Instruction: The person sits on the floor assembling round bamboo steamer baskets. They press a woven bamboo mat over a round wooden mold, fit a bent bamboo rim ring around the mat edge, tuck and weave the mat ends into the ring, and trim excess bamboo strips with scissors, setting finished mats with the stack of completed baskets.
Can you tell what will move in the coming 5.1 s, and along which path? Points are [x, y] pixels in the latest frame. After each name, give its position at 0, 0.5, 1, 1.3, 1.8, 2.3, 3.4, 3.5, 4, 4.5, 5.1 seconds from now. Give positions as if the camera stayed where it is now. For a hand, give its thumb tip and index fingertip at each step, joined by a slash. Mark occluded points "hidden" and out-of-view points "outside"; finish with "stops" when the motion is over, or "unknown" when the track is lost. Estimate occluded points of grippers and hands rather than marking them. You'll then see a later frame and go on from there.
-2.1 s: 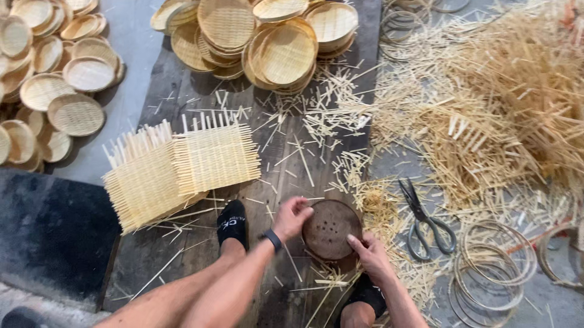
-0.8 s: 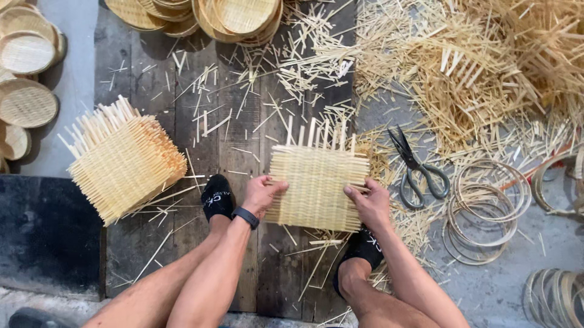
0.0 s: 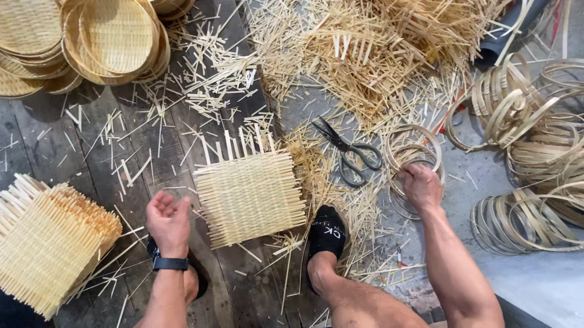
bamboo rim ring: [412, 152] [330, 166] [291, 255] [292, 248] [270, 231] [261, 225] [256, 193] [254, 188] stops
left hand: [188, 199]/[163, 192] [291, 176]/[297, 164] [261, 168]/[281, 201] [249, 165]/[266, 202] [225, 176]/[239, 185] [234, 167]/[228, 186] [227, 182]/[225, 174] [229, 181]/[225, 173] [227, 187]/[221, 182] [229, 183]/[224, 178] [232, 188]/[226, 183]
right hand: [403, 171]/[402, 166] [330, 195]/[326, 186] [280, 209]/[272, 199] [274, 203]/[266, 195] [310, 156]/[298, 170] [281, 158]/[297, 186] [293, 158]/[289, 153] [289, 163]/[291, 157] [284, 170]/[286, 165] [284, 165]/[288, 161] [286, 169]/[290, 166]

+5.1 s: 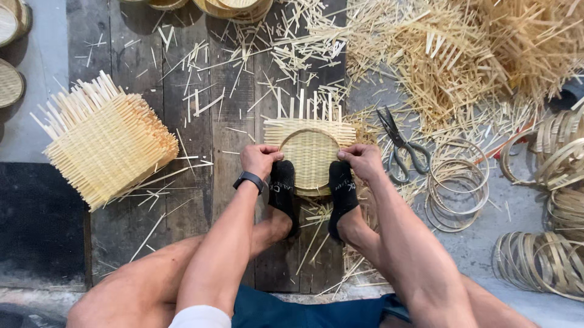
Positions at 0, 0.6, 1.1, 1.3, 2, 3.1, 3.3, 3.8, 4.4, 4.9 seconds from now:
round wooden mold: hidden hidden hidden hidden [305, 163] [309, 162] [309, 161] [317, 164] [320, 167] [318, 171]
woven bamboo mat: [309, 156] [321, 143] [315, 149] [315, 153] [328, 165] [331, 150] [329, 150] [332, 147] [337, 156] [336, 161]
bamboo rim ring: [309, 159] [320, 164] [313, 169] [312, 171] [305, 165] [308, 163] [309, 162] [316, 165] [319, 168] [318, 172]
large metal scissors: [400, 143] [400, 143] [400, 143] [400, 143] [398, 142] [370, 174] [346, 182] [355, 174] [362, 167] [352, 162]
left hand: [281, 155]/[277, 149] [309, 134]/[310, 132] [308, 134]/[307, 137] [307, 135]/[303, 141] [289, 199]/[300, 193] [318, 184]/[298, 149] [317, 180]/[303, 148] [328, 180]/[314, 149] [324, 188]/[323, 157] [316, 191]/[330, 166]
right hand: [338, 153]/[341, 151] [297, 184]/[298, 155] [319, 137]/[318, 137] [318, 137]/[317, 140] [399, 166]/[405, 156] [350, 185]/[353, 196] [338, 196]/[345, 207] [369, 186]/[379, 179] [368, 174]/[380, 171] [361, 175]/[376, 163]

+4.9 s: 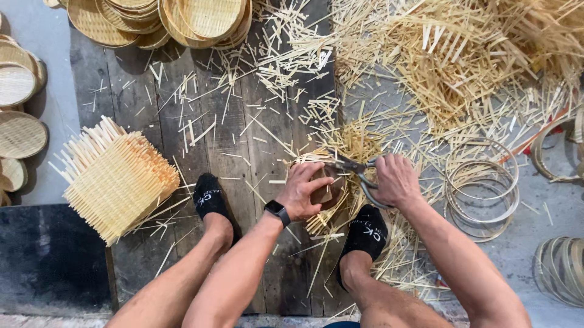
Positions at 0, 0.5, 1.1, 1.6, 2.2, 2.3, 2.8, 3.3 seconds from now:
woven bamboo mat: [322, 182] [319, 173] [320, 174] [324, 178] [312, 172] [311, 173] [311, 171] [315, 170]
left hand: [320, 206]/[332, 179] [324, 194]/[311, 167] [312, 197]/[316, 170] [312, 200]/[328, 176] [325, 197]/[309, 162] [326, 197]/[309, 162] [321, 199]/[312, 162] [332, 193]/[301, 161]

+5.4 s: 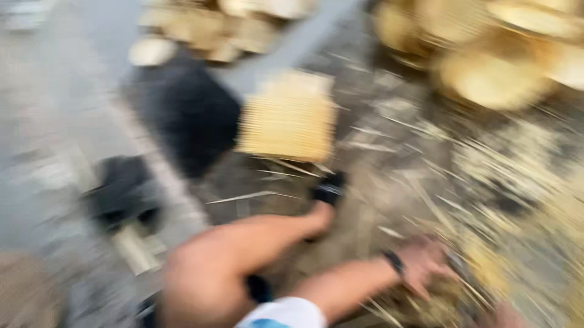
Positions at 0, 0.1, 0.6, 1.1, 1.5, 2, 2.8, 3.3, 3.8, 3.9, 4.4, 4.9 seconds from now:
round wooden mold: hidden hidden [418, 289] [418, 289] [418, 289] [426, 281] [444, 310] [458, 320] [456, 307] [445, 296] [418, 261] [421, 264]
woven bamboo mat: hidden hidden hidden hidden hidden [418, 278] [444, 285] [394, 245] [540, 17] stops
bamboo rim ring: hidden hidden [410, 273] [410, 285] [405, 281] [419, 279] [447, 283] [394, 245] [540, 17] stops
large metal scissors: [461, 269] [472, 295] outside stops
stack of woven bamboo mats: [287, 126] [287, 126] [287, 126] [287, 126] [287, 126] [287, 126] [287, 126] [287, 126] [287, 126] [287, 126] [287, 126] [308, 130]
left hand: [427, 301]/[464, 279] [421, 306]/[460, 293] [425, 249]/[418, 237] [434, 266]/[429, 256] [394, 257]/[390, 250] [390, 275]/[390, 277] [455, 299]/[452, 281] [410, 212]/[401, 222] [448, 237]/[455, 233] [430, 262]/[421, 272] [340, 156]/[349, 134] [314, 156]/[316, 132]
right hand: [475, 305]/[488, 308] [476, 319]/[490, 322] outside [434, 303]/[434, 306] [428, 309]/[425, 308] [431, 310]/[421, 306] [432, 304]/[444, 295] outside/[465, 314] outside/[457, 305] [463, 322]/[455, 302] [440, 290]/[426, 289] [437, 294]/[427, 291]

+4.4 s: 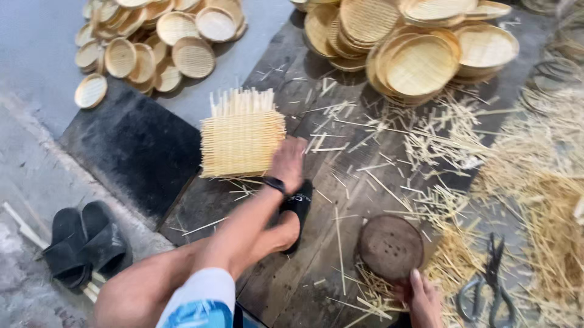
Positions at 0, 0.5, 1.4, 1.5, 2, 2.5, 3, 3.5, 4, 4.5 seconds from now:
woven bamboo mat: [240, 142] [249, 139] [399, 251] [400, 255] [400, 265] [403, 271] stops
bamboo rim ring: outside outside outside outside outside outside outside outside outside [422, 321]
stack of woven bamboo mats: [242, 145] [264, 142] [277, 165] stops
left hand: [299, 162]/[303, 140] [276, 167]/[273, 143] [375, 294]/[392, 283] [371, 301]/[390, 281] [347, 239]/[344, 227] [332, 218]/[316, 196] [430, 254]/[442, 259] [435, 244]/[429, 305] [421, 237]/[418, 261] [410, 235]/[394, 248]
right hand: [415, 271]/[403, 272] [413, 274]/[405, 275] [430, 274]/[425, 267] [417, 273]/[417, 266] [410, 279]/[414, 271] outside outside [442, 319]/[452, 314] [469, 272]/[469, 260] [467, 271]/[459, 296]

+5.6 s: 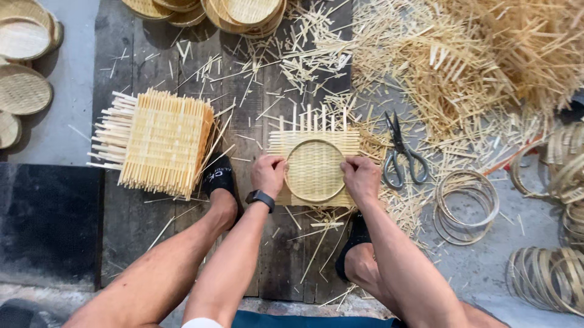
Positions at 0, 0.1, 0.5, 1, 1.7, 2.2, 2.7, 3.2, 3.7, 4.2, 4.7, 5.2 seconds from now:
woven bamboo mat: [315, 168] [315, 168] [315, 168] [315, 168] [321, 159] [317, 163] [315, 170] [314, 172] [340, 168] [330, 155] [337, 160] [333, 161]
bamboo rim ring: [316, 170] [314, 171] [312, 170] [314, 171] [319, 171] [316, 172] [315, 174] [314, 175] [330, 166] [319, 162] [326, 163] [328, 165]
large metal scissors: [400, 149] [400, 149] [400, 149] [400, 149] [400, 149] [400, 149] [400, 149] [400, 149] [400, 149] [398, 153] [395, 189] [372, 177]
left hand: [283, 160]/[282, 158] [283, 164]/[282, 161] [282, 159]/[281, 158] [287, 159]/[285, 159] [306, 148]/[306, 143] [311, 144]/[312, 144] [310, 145]/[307, 150] [312, 143]/[308, 148] [310, 186]/[319, 178] [325, 179]/[312, 145] [312, 185]/[322, 150] [335, 188]/[322, 155]
right hand: [344, 163]/[347, 158] [342, 165]/[346, 159] [341, 164]/[344, 160] [344, 163]/[348, 159] [301, 204]/[306, 167] [312, 178]/[316, 164] [320, 147]/[322, 156] [319, 138]/[324, 153] [417, 181]/[429, 181] [400, 178]/[412, 160] [380, 202]/[393, 203] [379, 184]/[389, 181]

